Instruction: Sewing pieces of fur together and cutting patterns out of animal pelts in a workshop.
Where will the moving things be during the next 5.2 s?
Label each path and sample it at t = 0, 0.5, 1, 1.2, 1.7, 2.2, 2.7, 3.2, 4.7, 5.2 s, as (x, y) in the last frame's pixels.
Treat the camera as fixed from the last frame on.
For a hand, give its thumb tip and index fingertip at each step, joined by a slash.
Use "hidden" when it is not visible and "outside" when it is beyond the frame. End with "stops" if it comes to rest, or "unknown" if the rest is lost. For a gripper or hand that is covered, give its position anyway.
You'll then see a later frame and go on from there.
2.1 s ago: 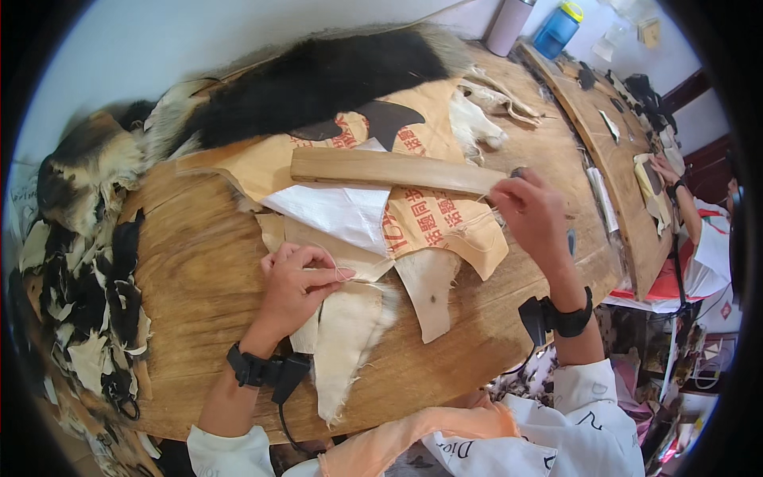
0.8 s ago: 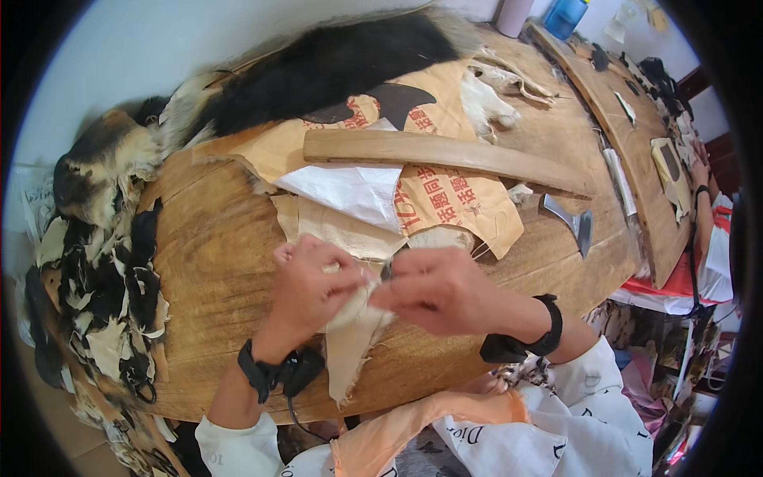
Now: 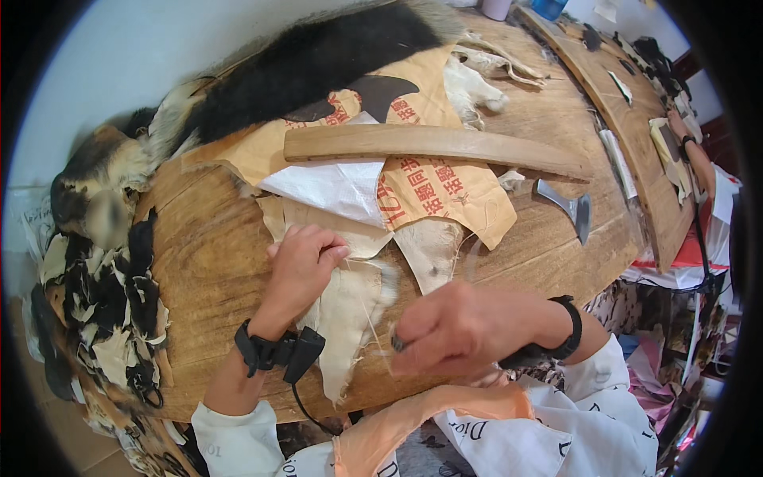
needle and thread: (389, 364) (365, 275) (485, 307) (493, 289) (478, 239) (315, 304) (319, 298) (316, 299) (315, 294) (324, 300)
left hand: (342, 253)/(340, 251) (341, 260)/(338, 252) (365, 267)/(365, 265) (365, 262)/(363, 266) (285, 291)/(293, 294) (332, 325)/(312, 314) (337, 323)/(315, 312) (326, 317)/(311, 310) (318, 318)/(313, 307) (317, 321)/(314, 306)
right hand: (417, 354)/(404, 354) (384, 291)/(376, 289) (510, 303)/(501, 307) (523, 290)/(514, 291) (486, 232)/(495, 222) (328, 301)/(312, 297) (335, 298)/(313, 293) (336, 296)/(310, 295) (320, 287)/(315, 285) (336, 296)/(305, 284)

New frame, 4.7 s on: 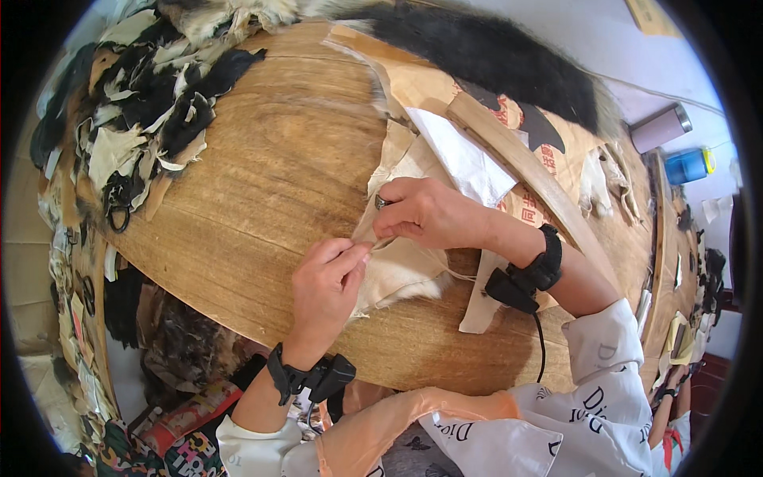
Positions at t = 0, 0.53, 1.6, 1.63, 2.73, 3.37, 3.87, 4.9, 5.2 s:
needle and thread: (379, 238) (379, 249) hidden hidden (642, 194) (577, 243) (410, 245) (386, 268) (393, 269)
triangular cream fur patch: (396, 274) (392, 285) (371, 291) (372, 289) (398, 265) (402, 264) (392, 275) (377, 300) (370, 285)
left hand: (361, 261)/(366, 248) (358, 263)/(367, 248) (343, 261)/(348, 242) (342, 259)/(345, 240) (358, 258)/(369, 240) (363, 259)/(371, 242) (363, 259)/(371, 240) (376, 281)/(382, 265) (363, 246)/(363, 233)
right hand: (388, 236)/(387, 232) (390, 254)/(375, 223) (374, 276)/(371, 264) (372, 276)/(370, 264) (677, 182)/(676, 157) (584, 252)/(582, 237) (416, 256)/(421, 246) (406, 279)/(405, 276) (409, 277)/(405, 273)

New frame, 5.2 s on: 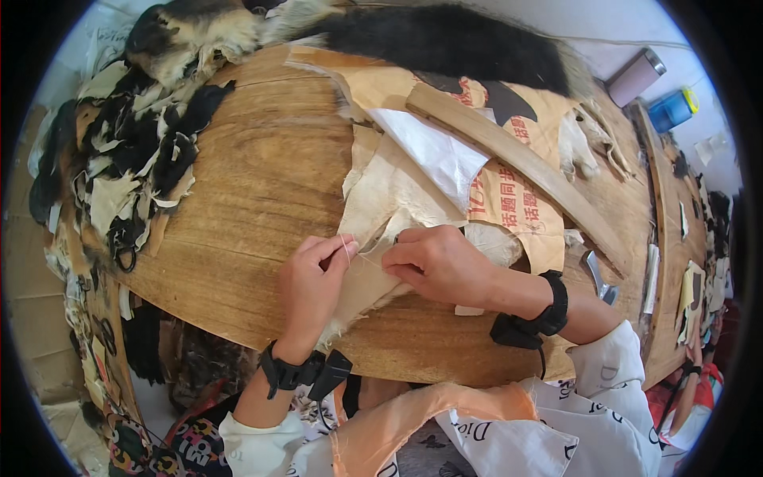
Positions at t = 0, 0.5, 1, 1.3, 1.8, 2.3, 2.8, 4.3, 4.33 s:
needle and thread: (380, 265) (412, 344) (369, 276) (392, 265) (469, 311) (594, 222) hidden hidden hidden
triangular cream fur patch: (365, 284) (386, 266) (361, 289) (371, 278) (391, 260) (378, 271) (364, 271) (371, 293) (371, 293)
printed brown paper pattern: (501, 191) (501, 191) (501, 191) (501, 191) (501, 191) (501, 191) (501, 191) (442, 160) (440, 161)
left hand: (350, 248)/(348, 236) (357, 249)/(352, 246) (348, 264)/(342, 250) (352, 247)/(349, 246) (370, 257)/(370, 248) (359, 253)/(361, 263) (343, 231)/(344, 250) (341, 275)/(351, 250) (342, 279)/(350, 253)
right hand: (396, 270)/(392, 266) (444, 344)/(432, 345) (387, 282)/(380, 278) (408, 273)/(401, 267) (495, 315)/(483, 314) (614, 239)/(611, 228) (649, 276)/(646, 274) (598, 279)/(601, 259) (598, 271)/(602, 251)

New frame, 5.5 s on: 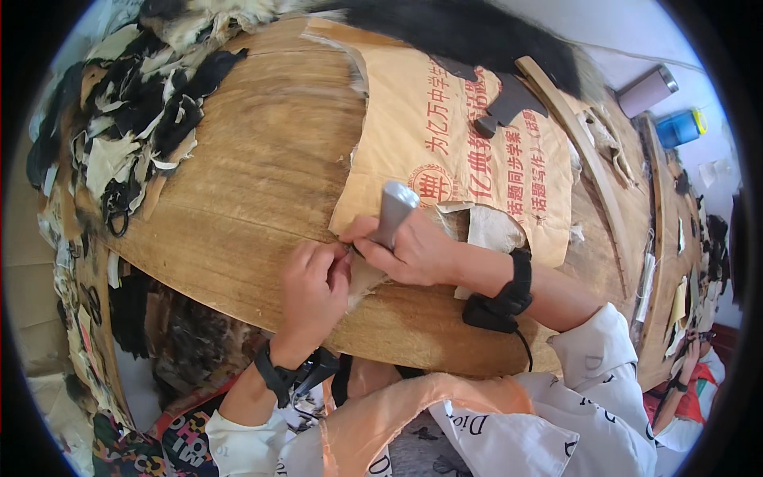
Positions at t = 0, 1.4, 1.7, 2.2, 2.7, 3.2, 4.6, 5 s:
triangular cream fur patch: (364, 278) (409, 240) (413, 241) (417, 235) (419, 236) (430, 232) hidden (402, 242)
steel fur knife: (387, 224) (353, 201) (355, 213) (330, 246) (367, 214) (393, 196) (435, 260) (404, 174)
small cream fur offcut: hidden hidden hidden hidden (385, 263) (423, 252) (473, 317) hidden
left hand: (343, 261)/(340, 257) (371, 223)/(380, 222) (374, 244)/(381, 237) (350, 291)/(367, 258) (377, 275)/(401, 232) (419, 248)/(419, 215) (458, 287)/(465, 280) (439, 185)/(431, 197)
right hand: (365, 249)/(358, 239) (398, 271)/(407, 265) (387, 289)/(394, 281) (383, 274)/(394, 276) (400, 270)/(398, 266) (434, 254)/(426, 250) (447, 296)/(485, 254) (499, 259)/(508, 231)

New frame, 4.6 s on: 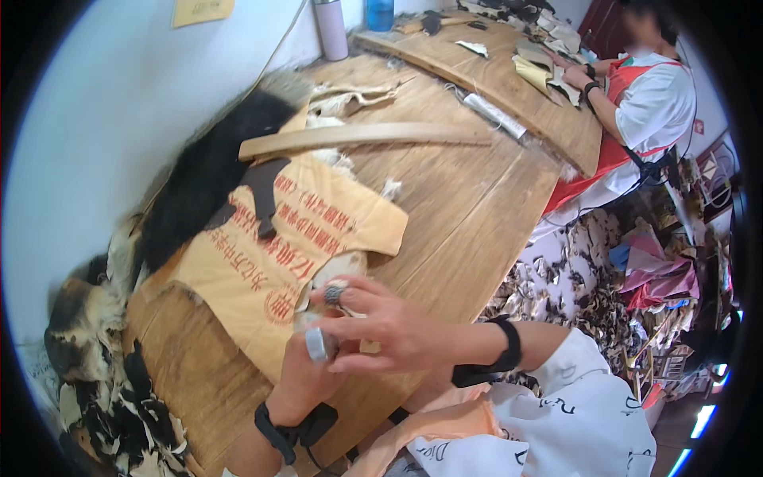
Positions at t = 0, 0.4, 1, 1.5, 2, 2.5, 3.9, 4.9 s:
printed brown paper pattern: (280, 256) (280, 256) (280, 256) (280, 256) (280, 256) (280, 256) (295, 251) (201, 292)
long wooden slat: (364, 134) (364, 134) (364, 134) (364, 134) (364, 134) (367, 131) (405, 88) (405, 88)
steel fur knife: (320, 345) (254, 330) (274, 341) (260, 344) (272, 321) (424, 141) (360, 125) (337, 212)
large black fur pelt: (209, 173) (209, 173) (209, 173) (209, 173) (209, 173) (209, 173) (206, 177) (270, 222)
left hand: (353, 337)/(351, 328) (272, 311)/(283, 316) (295, 331)/(299, 329) (271, 333)/(287, 342) (305, 310)/(305, 309) (333, 286)/(310, 253) (240, 311)/(223, 296) (231, 287)/(238, 282)
right hand: (346, 354)/(320, 318) (349, 295)/(329, 278) (343, 306)/(332, 303) (333, 317)/(314, 310) (302, 317)/(279, 285) (409, 156)/(398, 138) (357, 132)/(367, 127) (321, 232)/(331, 218)

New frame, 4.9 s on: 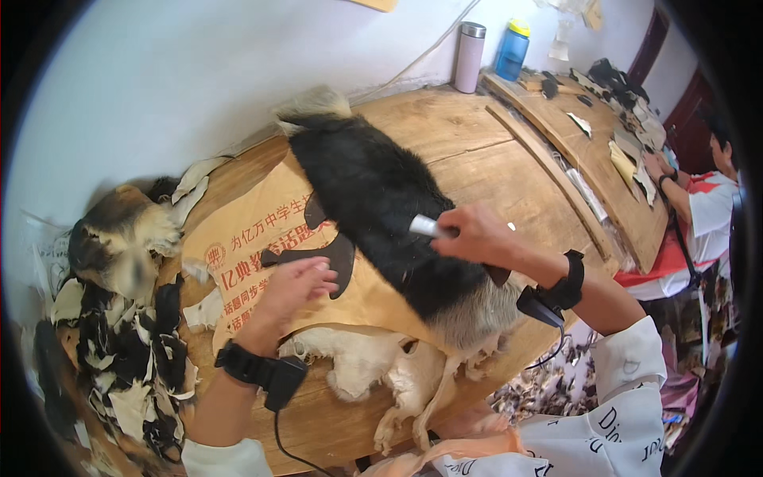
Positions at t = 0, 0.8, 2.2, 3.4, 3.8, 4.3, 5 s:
printed brown paper pattern: (280, 256) (283, 247) (390, 236) (358, 246) (358, 246) (373, 242) (361, 246)
steel fur knife: (453, 236) (559, 221) hidden hidden hidden hidden hidden
large black fur pelt: (387, 221) (403, 227) (385, 373) (368, 382) stops
dark axe-shaped iron weight: (327, 259) (327, 259) (327, 259) (300, 260) (307, 192) (314, 190) (314, 190)
left hand: (323, 265)/(327, 263) (391, 267)/(358, 252) (328, 340)/(296, 309) (336, 330)/(308, 300) (329, 346)/(301, 317) (289, 315)/(262, 296) (340, 330)/(308, 311)
right hand: (435, 248)/(445, 239) (556, 209)/(563, 204) (459, 167)/(472, 169) (319, 257)/(316, 231) (324, 206)/(318, 194) (512, 191)/(506, 181) (554, 208)/(554, 200)

